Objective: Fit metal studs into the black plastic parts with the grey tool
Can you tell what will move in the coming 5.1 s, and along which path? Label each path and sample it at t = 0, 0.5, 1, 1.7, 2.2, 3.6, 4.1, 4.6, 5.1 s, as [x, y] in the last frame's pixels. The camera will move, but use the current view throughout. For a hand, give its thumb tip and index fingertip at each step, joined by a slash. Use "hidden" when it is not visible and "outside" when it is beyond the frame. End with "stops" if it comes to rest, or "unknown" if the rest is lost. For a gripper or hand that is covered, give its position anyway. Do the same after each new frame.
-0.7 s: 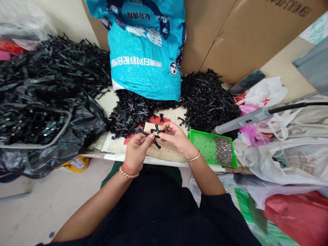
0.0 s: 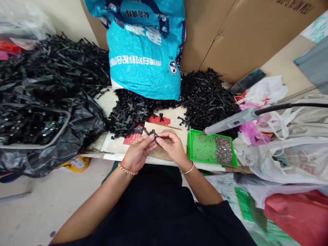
black plastic part assembly: [153, 135] [170, 139] [182, 140] stops
grey electric screwdriver: [232, 122] [235, 124] [224, 128] [221, 127] [232, 129] [220, 122] [211, 119] [234, 130] [224, 132]
left hand: [156, 137]/[153, 137] [173, 137]/[169, 137] [187, 140]/[182, 139] [187, 140]/[182, 140] [187, 140]/[181, 140] [187, 141]/[181, 141] [185, 142]/[182, 142] [185, 139]/[181, 139] [185, 139]/[181, 139]
right hand: [157, 140]/[158, 137] [215, 132]/[241, 125] [209, 125]/[207, 124] [205, 126]/[204, 125] [216, 124]/[215, 122] [205, 119]/[204, 118] [194, 120]/[194, 120] [217, 126]/[217, 125] [209, 129]/[210, 127]

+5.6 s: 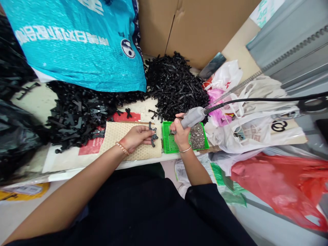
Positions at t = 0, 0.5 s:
grey electric screwdriver: [190, 119] [206, 120]
right hand: [175, 119]/[178, 117] [187, 117]/[186, 115]

